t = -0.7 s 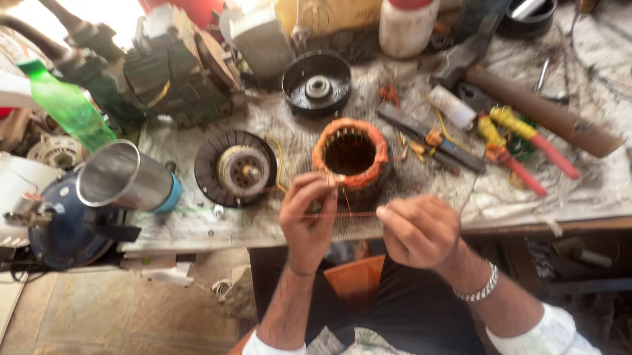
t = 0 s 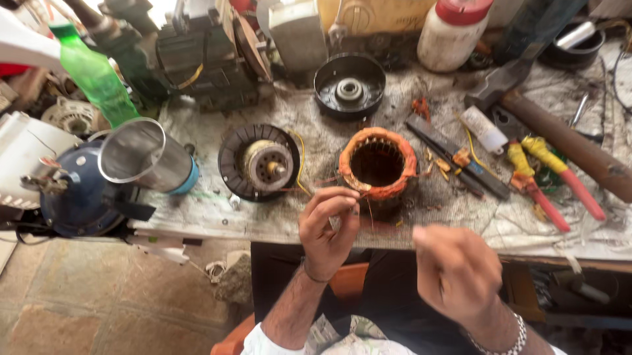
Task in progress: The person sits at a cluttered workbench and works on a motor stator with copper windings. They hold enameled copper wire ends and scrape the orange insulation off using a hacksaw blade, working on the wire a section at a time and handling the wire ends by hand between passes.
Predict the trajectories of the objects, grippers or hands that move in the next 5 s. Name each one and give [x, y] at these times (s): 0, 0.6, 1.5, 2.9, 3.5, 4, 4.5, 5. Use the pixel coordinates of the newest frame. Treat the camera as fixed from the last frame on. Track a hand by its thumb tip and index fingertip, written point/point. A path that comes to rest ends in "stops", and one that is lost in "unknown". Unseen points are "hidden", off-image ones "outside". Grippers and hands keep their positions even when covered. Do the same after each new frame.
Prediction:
orange hacksaw blade: [407, 231] [411, 207] [491, 135] [419, 207] [408, 211] [409, 221] [409, 228] [423, 230]
motor stator with copper windings: [378, 166] [377, 167] [387, 153] stops
left hand: [354, 206]/[351, 201] [350, 207]/[341, 200] [404, 218]/[384, 208] [406, 222]/[413, 205] [399, 230]/[405, 213] [398, 236]/[405, 222] [401, 245]/[407, 232] [406, 242]/[407, 229]
right hand: [419, 231]/[424, 225] [392, 220]/[433, 182] [470, 178]/[474, 141] [435, 217]/[430, 200] [432, 220]/[417, 207] [430, 229]/[418, 221] [428, 234]/[418, 226] [440, 229]/[431, 225]

